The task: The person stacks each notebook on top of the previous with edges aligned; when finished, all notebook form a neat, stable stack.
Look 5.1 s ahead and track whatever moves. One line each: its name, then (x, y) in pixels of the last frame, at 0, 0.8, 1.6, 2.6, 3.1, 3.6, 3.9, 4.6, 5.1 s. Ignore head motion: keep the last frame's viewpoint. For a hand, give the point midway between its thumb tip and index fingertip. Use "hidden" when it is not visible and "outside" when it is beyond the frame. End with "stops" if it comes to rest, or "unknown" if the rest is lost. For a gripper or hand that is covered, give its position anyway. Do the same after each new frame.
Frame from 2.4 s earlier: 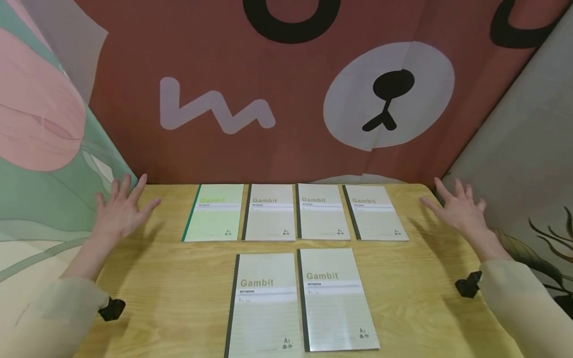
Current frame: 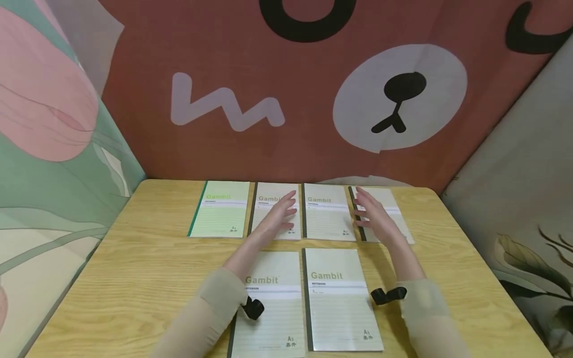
beige Gambit notebook: (328, 212) (328, 212) (329, 208) (281, 202) (277, 205) stops
left hand: (297, 195) (304, 200) (305, 212) (257, 206) (252, 210) stops
right hand: (360, 191) (359, 200) (353, 207) (308, 204) (303, 206) (301, 207) (300, 208) (298, 210) (304, 207)

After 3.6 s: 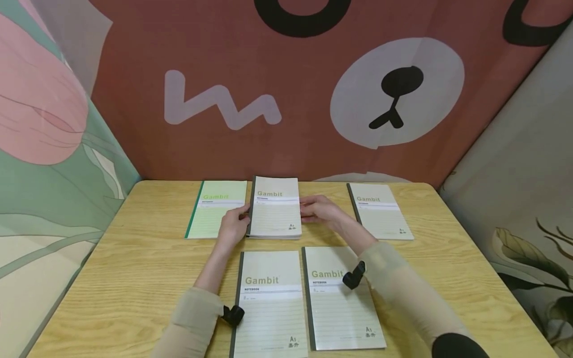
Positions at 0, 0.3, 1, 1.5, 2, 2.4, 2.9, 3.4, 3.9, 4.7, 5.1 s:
left hand: (251, 211) (251, 211) (251, 212) (250, 213) (251, 214) (252, 212) (251, 204) (285, 212) (310, 247) (311, 252) (306, 255)
right hand: (299, 205) (299, 206) (296, 208) (302, 205) (303, 206) (303, 206) (314, 210) (350, 225) (364, 239) (368, 255) (367, 260)

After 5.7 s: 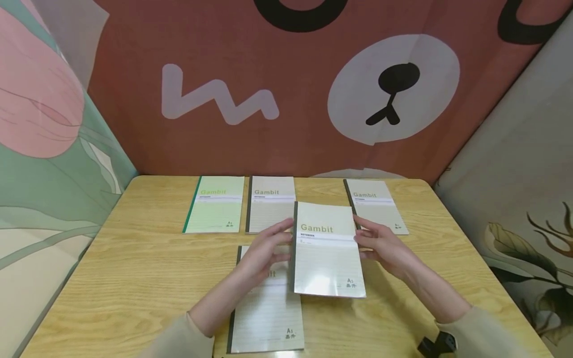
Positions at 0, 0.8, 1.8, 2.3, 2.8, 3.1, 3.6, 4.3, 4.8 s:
beige Gambit notebook: (328, 248) (284, 198) (274, 199) stops
left hand: (294, 227) (257, 189) (249, 192) stops
right hand: (356, 226) (315, 189) (302, 191) (301, 194) (300, 193) stops

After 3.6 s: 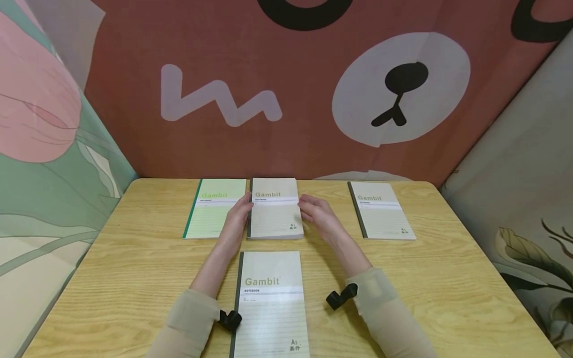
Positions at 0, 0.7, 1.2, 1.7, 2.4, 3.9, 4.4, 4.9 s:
right hand: (302, 199) (301, 200) (301, 201) (300, 202) (301, 202) (313, 249) (304, 266) (302, 276)

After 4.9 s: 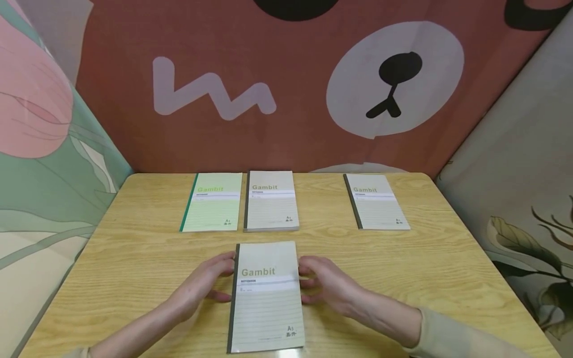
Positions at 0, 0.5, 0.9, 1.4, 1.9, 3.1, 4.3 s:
beige Gambit notebook: (266, 292) (262, 283) (264, 248) (269, 195) (269, 185) (271, 192) (271, 195)
left hand: (236, 258) (234, 260) (234, 230) (238, 182) (241, 176) (243, 185) (245, 186)
right hand: (297, 267) (297, 262) (302, 233) (310, 186) (306, 176) (304, 183) (299, 187)

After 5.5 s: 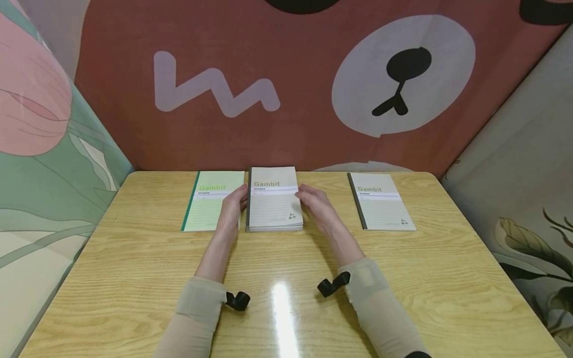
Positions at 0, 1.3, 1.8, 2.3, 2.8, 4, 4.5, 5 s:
left hand: (248, 186) (249, 186) (250, 187) (249, 187) (249, 189) (247, 181) (337, 190) (362, 194)

